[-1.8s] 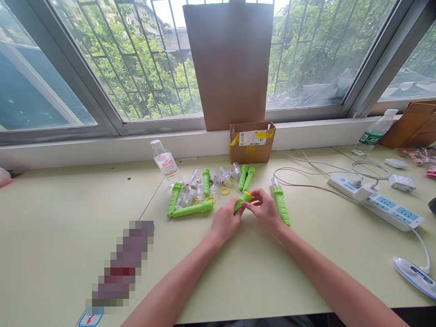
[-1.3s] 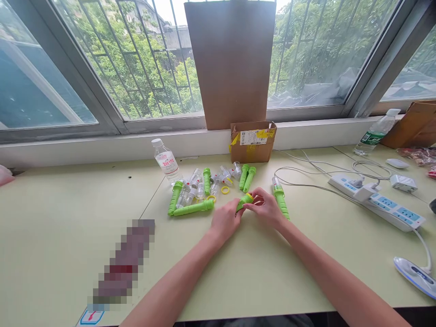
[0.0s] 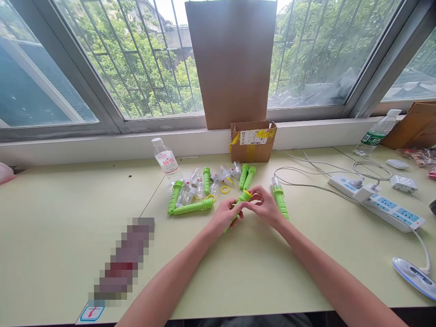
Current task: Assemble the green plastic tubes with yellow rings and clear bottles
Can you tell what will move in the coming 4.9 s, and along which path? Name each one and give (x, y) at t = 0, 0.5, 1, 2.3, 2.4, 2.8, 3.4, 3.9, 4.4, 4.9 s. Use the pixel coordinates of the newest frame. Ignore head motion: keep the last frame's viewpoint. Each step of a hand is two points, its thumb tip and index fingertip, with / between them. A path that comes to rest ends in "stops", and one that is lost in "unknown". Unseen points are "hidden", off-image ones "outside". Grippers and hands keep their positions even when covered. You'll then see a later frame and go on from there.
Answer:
yellow plastic ring: (248, 193) (248, 194) (251, 191) (251, 191) (251, 191) (251, 192) (257, 189) (252, 188) stops
left hand: (246, 202)/(247, 207) (247, 208)/(247, 207) (242, 206)/(239, 200) (247, 207)/(243, 206) (247, 206)/(244, 205) (245, 204)/(246, 206) (244, 207)/(241, 201) (242, 203)/(239, 204) (240, 200)/(236, 206) (236, 197)/(237, 208)
right hand: (244, 204)/(250, 197) (245, 202)/(252, 198) (248, 198)/(255, 196) (248, 198)/(255, 197) (247, 200)/(254, 195) (247, 201)/(256, 197) (251, 194)/(260, 193) (248, 198)/(256, 192) (248, 199)/(256, 193) (249, 200)/(255, 196)

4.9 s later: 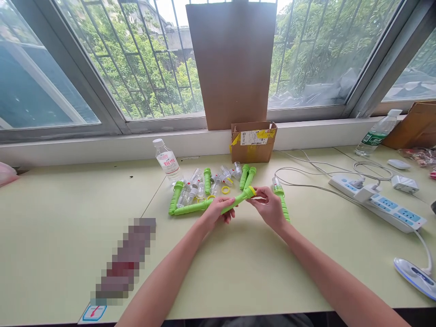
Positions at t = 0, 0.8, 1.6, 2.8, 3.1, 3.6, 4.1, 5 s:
left hand: (236, 198)/(237, 209) (240, 203)/(236, 206) (237, 199)/(234, 207) (242, 203)/(239, 207) (240, 201)/(239, 209) (238, 199)/(239, 212) (244, 207)/(236, 208) (241, 203)/(238, 209)

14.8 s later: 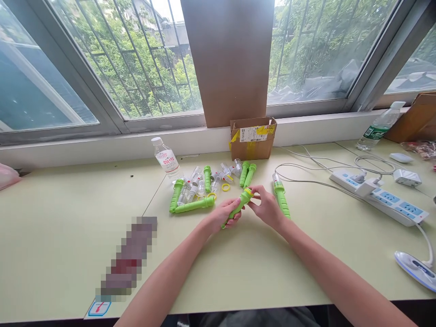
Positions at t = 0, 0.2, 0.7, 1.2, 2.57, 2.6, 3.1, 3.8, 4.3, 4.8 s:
green plastic tube: (237, 207) (237, 206) (237, 206) (239, 200) (234, 207) (235, 207) (239, 201) (242, 193) stops
yellow plastic ring: (248, 192) (248, 192) (248, 191) (249, 191) (247, 191) (248, 191) (251, 188) (254, 189) (256, 192) (257, 192)
left hand: (241, 197)/(243, 209) (246, 203)/(243, 208) (247, 205)/(239, 205) (245, 202)/(242, 205) (238, 196)/(243, 208) (238, 196)/(243, 208) (239, 195)/(239, 199) (233, 200)/(238, 196) (234, 199)/(239, 193) (238, 200)/(240, 192)

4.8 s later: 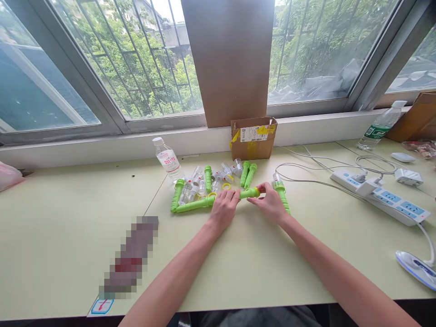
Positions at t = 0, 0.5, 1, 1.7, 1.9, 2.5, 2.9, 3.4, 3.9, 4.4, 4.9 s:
left hand: (238, 199)/(241, 191) (238, 199)/(240, 191) (239, 200)/(242, 193) (237, 197)/(237, 197) (237, 196)/(237, 192) (239, 198)/(237, 192) (241, 200)/(237, 194) (242, 202)/(239, 196) (239, 199)/(235, 200) (240, 199)/(237, 194) (239, 198)/(236, 192)

